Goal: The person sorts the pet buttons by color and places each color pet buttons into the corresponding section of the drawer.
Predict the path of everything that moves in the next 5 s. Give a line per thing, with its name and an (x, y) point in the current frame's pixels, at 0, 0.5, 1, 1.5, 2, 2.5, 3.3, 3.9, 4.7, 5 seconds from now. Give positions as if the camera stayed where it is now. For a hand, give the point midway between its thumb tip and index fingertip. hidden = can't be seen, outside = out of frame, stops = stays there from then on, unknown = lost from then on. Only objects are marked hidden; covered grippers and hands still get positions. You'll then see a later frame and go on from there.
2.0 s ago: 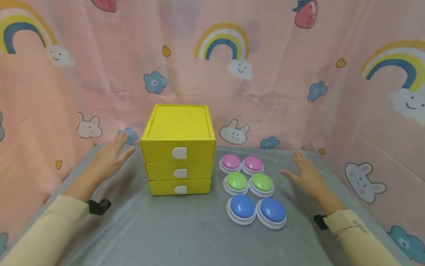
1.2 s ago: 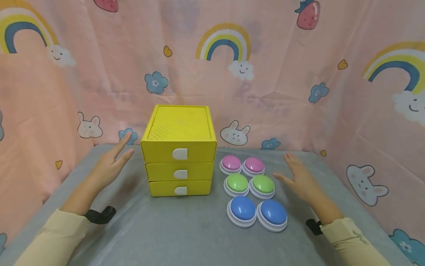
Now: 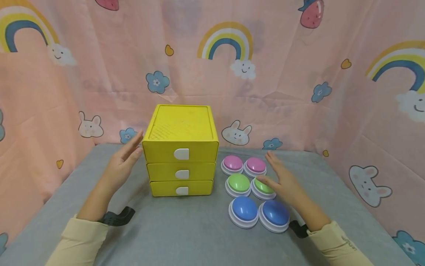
right hand: (266, 164) (261, 165) (251, 168) (236, 173) (219, 170) (200, 164) (192, 154) (190, 152) (189, 160) (189, 167)

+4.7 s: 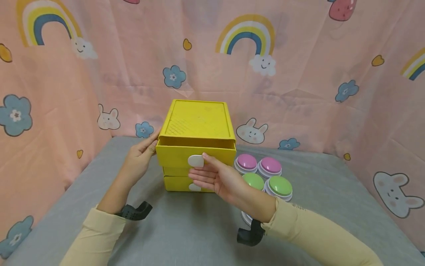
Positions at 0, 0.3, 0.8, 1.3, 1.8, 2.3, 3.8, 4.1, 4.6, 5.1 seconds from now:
yellow plastic drawer with white handle: (196, 153) (195, 157) (194, 162) (195, 166) (195, 171) (194, 175) stops
right hand: (205, 158) (204, 165) (203, 174) (203, 184) (204, 192) (204, 201) (262, 137) (259, 139) (253, 145) (252, 150)

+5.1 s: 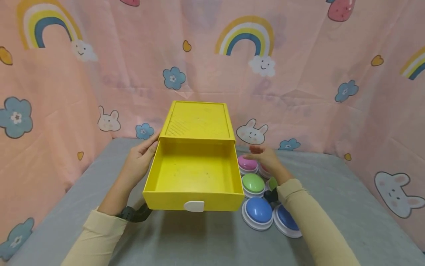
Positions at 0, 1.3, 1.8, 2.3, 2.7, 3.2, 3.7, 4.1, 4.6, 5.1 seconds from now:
pink pet button with white base: (248, 164) (247, 161) (250, 150) (255, 145) (256, 144) (254, 140) (239, 142) (216, 148) (194, 162) (183, 171)
right hand: (252, 151) (250, 160) (254, 148) (259, 142) (261, 139) (258, 134) (244, 136) (221, 144) (198, 156) (187, 165)

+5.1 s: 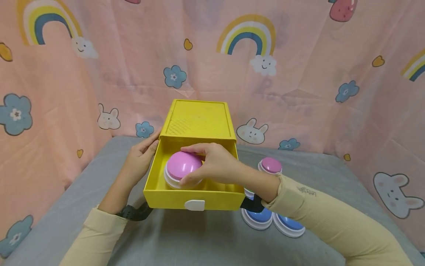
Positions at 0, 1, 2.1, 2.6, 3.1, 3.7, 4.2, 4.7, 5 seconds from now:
pink pet button with white base: (183, 169) (178, 176) stops
right hand: (187, 164) (183, 171) (184, 171) (224, 140) (266, 130) (284, 140) (283, 156) (280, 162) (277, 163)

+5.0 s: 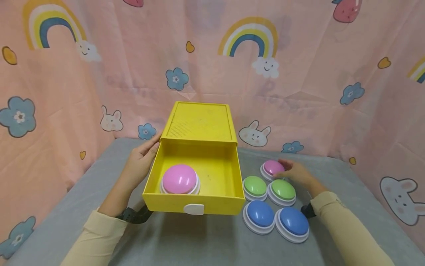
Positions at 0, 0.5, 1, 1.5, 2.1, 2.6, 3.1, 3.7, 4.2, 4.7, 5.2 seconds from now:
pink pet button with white base: (273, 170) (273, 167) (277, 146) (267, 141) (254, 138) (240, 143) (228, 148) (217, 154) (213, 157) (213, 161) (212, 164)
right hand: (280, 166) (279, 163) (284, 144) (278, 138) (266, 135) (251, 139) (238, 143) (227, 149) (222, 154) (219, 158) (218, 162)

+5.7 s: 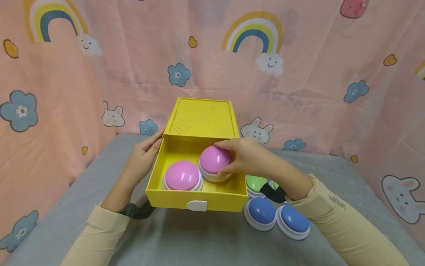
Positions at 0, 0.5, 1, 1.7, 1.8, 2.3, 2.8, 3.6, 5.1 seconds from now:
yellow plastic drawer with white handle: (197, 175) (197, 175) (197, 175) (197, 175) (197, 175) (197, 175) (198, 174) (198, 168) (200, 156)
right hand: (220, 160) (221, 161) (228, 194) (210, 225) (209, 222) (205, 214) (206, 204) (205, 190) (208, 166)

